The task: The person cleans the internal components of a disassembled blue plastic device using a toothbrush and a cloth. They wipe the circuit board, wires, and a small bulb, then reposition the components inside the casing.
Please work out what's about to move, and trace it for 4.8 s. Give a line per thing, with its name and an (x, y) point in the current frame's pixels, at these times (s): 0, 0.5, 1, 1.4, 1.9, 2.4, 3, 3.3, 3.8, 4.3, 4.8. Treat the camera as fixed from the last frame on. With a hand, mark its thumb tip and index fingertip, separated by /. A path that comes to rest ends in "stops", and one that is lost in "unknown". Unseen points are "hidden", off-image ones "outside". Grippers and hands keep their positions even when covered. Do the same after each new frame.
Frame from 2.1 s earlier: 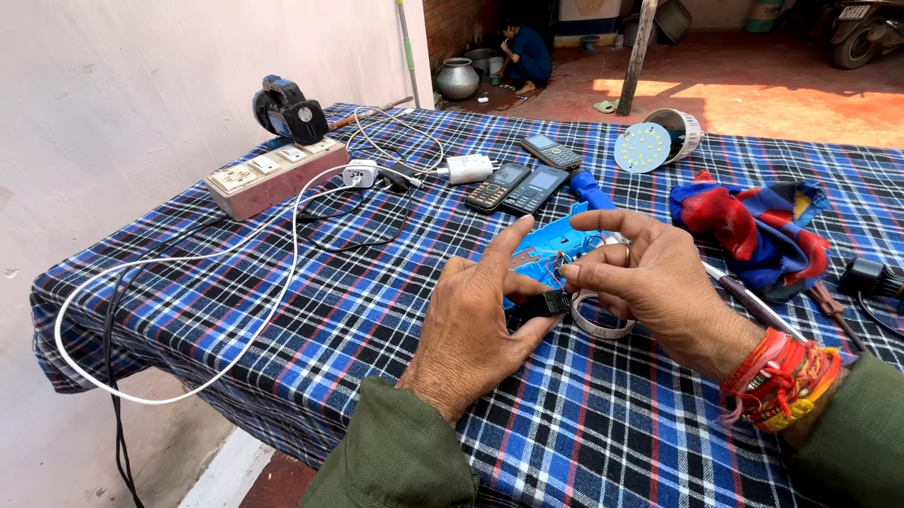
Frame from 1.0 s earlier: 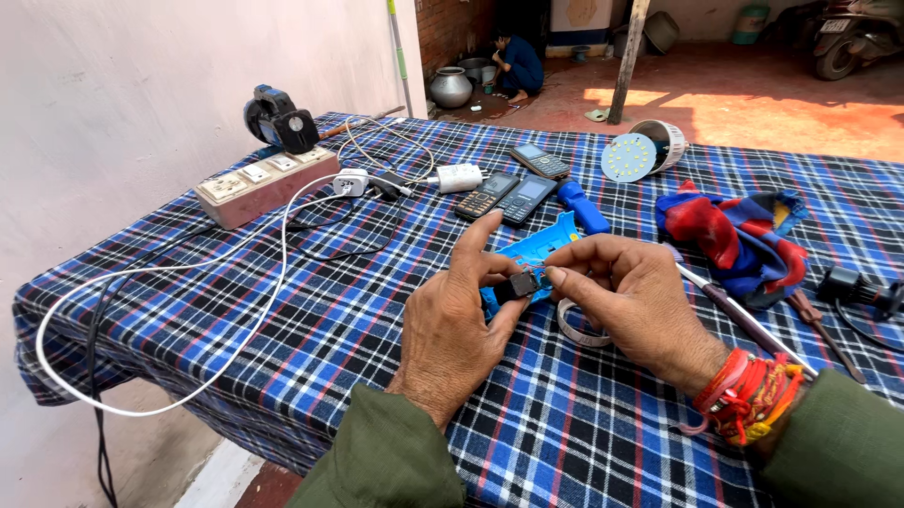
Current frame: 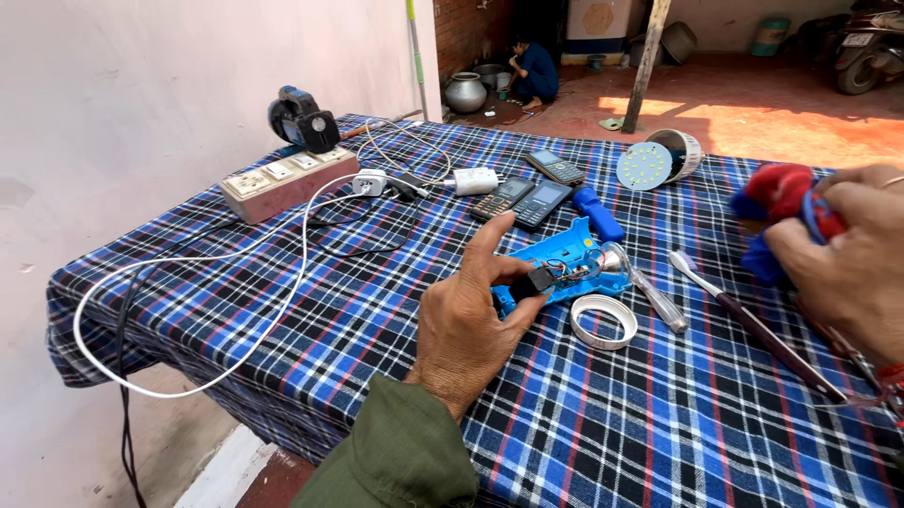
red and blue cloth: (784, 214) (683, 377) (573, 345) (561, 335) (578, 354) (570, 365) (567, 368) (592, 386) (603, 405) (759, 411) (723, 415)
small black battery: (533, 284) (531, 286) (518, 299) (513, 305) (522, 311) (523, 312) (518, 309) (530, 300) (522, 296) (518, 286) (518, 286)
left hand: (540, 297)/(506, 217) (544, 301)/(504, 217) (532, 314)/(512, 224) (540, 320)/(515, 228) (538, 325)/(516, 228) (542, 325)/(515, 222) (535, 318)/(513, 225) (542, 314)/(508, 246) (533, 309)/(504, 229) (531, 298)/(504, 225) (531, 299)/(503, 227)
right hand: (771, 226)/(810, 228) (657, 337)/(668, 313) (581, 349)/(570, 306) (564, 340)/(561, 289) (598, 344)/(596, 290) (601, 323)/(605, 280) (585, 334)/(586, 288) (592, 356)/(587, 334) (619, 364)/(596, 347) (836, 417)/(755, 369) (698, 328)/(702, 363)

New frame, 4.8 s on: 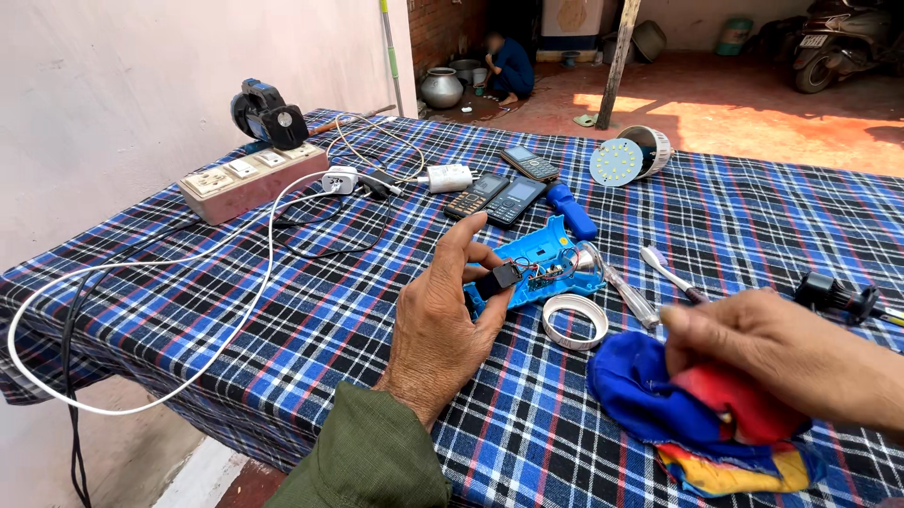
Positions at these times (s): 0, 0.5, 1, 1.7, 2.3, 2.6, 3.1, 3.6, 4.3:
red and blue cloth: (699, 409) (663, 427) stops
white and purple toothbrush: (692, 292) (707, 282) (587, 269) (600, 266) (595, 269) (579, 289) stops
left hand: (511, 293)/(482, 219) (513, 296)/(495, 230) (511, 292)/(501, 273) (506, 298)/(503, 277) (510, 304)/(503, 279) (509, 304)/(506, 280) (507, 303)/(502, 281) (505, 300)/(500, 278) (502, 299)/(498, 274)
right hand: (676, 319)/(680, 354) (699, 285)/(710, 276) (600, 282)/(585, 256) (613, 279)/(598, 255) (608, 280)/(593, 256) (596, 299)/(574, 278) (592, 303)/(573, 278) (595, 304)/(571, 280) (602, 302)/(585, 279)

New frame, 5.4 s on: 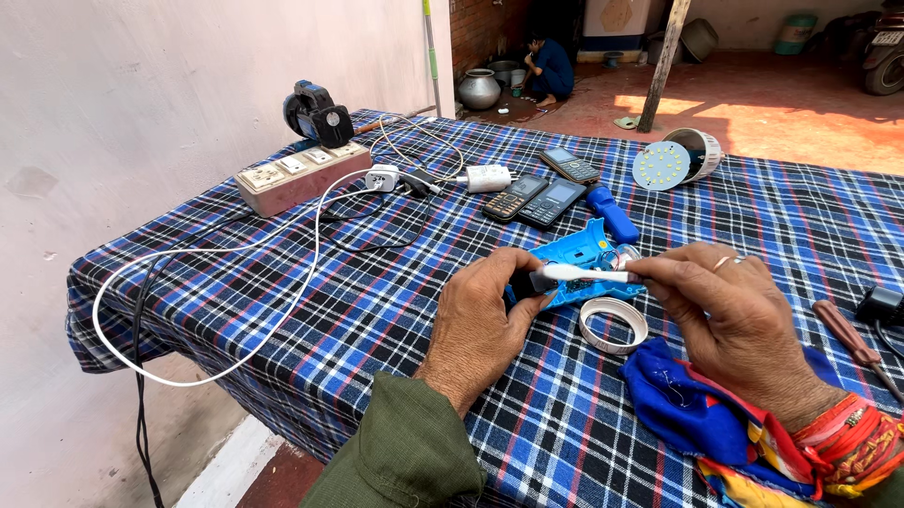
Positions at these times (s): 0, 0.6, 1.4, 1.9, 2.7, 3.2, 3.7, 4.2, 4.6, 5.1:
white and purple toothbrush: (634, 278) (640, 276) (629, 282) (631, 278) (631, 278) (629, 318) (642, 329) stops
small black battery: (531, 284) (532, 284) (532, 289) (533, 286) (532, 286) (523, 277) (528, 277) (528, 276) (525, 275) (519, 268)
left hand: (547, 300)/(537, 277) (551, 297)/(538, 275) (550, 298)/(539, 277) (551, 295)/(535, 276) (550, 295)/(535, 275) (546, 287)/(528, 248) (552, 291)/(537, 268) (554, 290)/(536, 267) (548, 288)/(533, 261) (548, 278)/(537, 235)
right hand: (649, 292)/(637, 267) (653, 288)/(644, 262) (648, 302)/(627, 270) (647, 296)/(629, 264) (645, 297)/(630, 266) (632, 310)/(626, 269) (730, 174)/(732, 133) (585, 233)/(575, 188) (683, 302)/(666, 270) (670, 344)/(659, 321)

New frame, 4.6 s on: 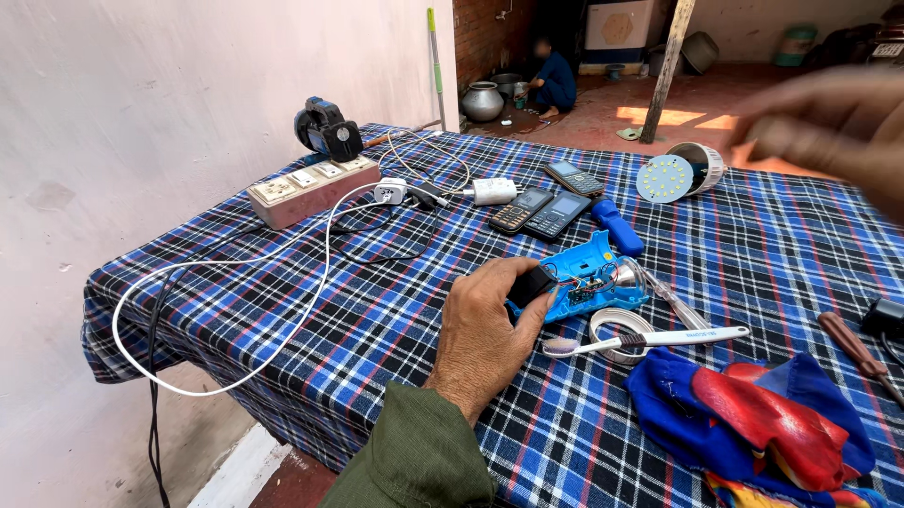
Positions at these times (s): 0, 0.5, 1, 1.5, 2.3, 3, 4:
white and purple toothbrush: (646, 339) (645, 336) (643, 289) (634, 292) (624, 307) (629, 304) (640, 303)
left hand: (555, 297)/(539, 271) (554, 288)/(543, 246) (560, 306)/(538, 249) (564, 317)/(538, 256) (569, 318)/(548, 260) (566, 321)/(542, 269) (571, 322)/(546, 262)
right hand: (688, 311)/(672, 279) (676, 352)/(665, 330) (677, 319)/(655, 289) (656, 326)/(635, 292) (640, 332)/(627, 296) (649, 332)/(631, 302) (659, 327)/(643, 296)

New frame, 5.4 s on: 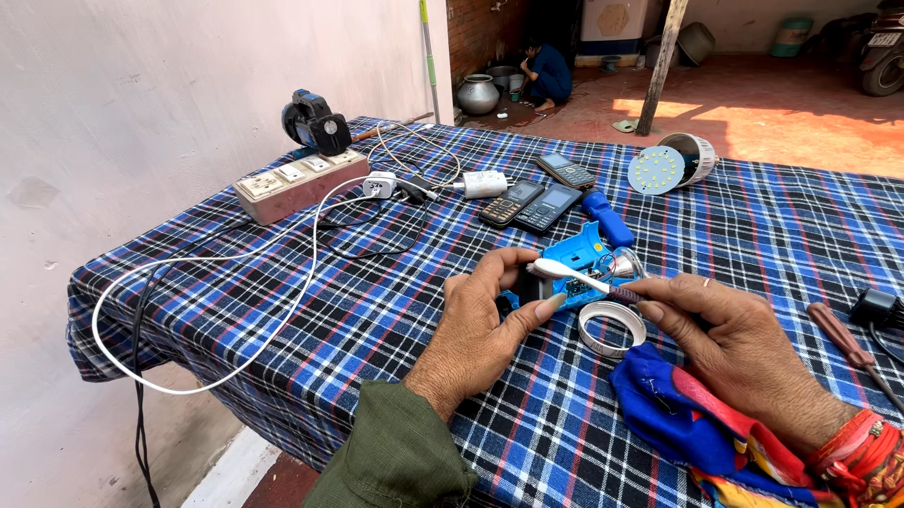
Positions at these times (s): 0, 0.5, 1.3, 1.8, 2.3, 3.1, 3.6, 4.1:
left hand: (555, 309)/(531, 265) (554, 316)/(534, 266) (548, 308)/(529, 267) (546, 297)/(525, 261) (556, 309)/(537, 263) (553, 328)/(538, 267) (558, 338)/(546, 277) (560, 338)/(548, 278)

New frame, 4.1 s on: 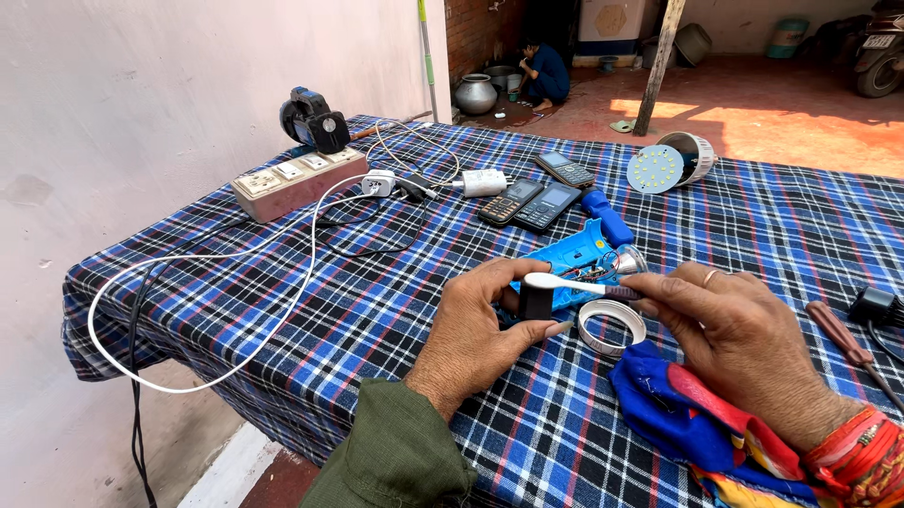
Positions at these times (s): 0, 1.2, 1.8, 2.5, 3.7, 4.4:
white and purple toothbrush: (621, 292) (623, 315) (636, 291) (630, 300) (639, 288) (622, 307)
small black battery: (535, 301) (534, 294) (531, 285) (523, 288) (521, 277) (531, 291)
left hand: (562, 337)/(551, 276) (564, 331)/(553, 274) (534, 280)/(549, 244) (544, 308)/(540, 270) (541, 281)/(539, 240) (553, 313)/(516, 230)
right hand: (644, 315)/(630, 285) (642, 331)/(626, 297) (650, 315)/(639, 282) (647, 322)/(630, 291) (661, 316)/(652, 287) (643, 338)/(626, 302)

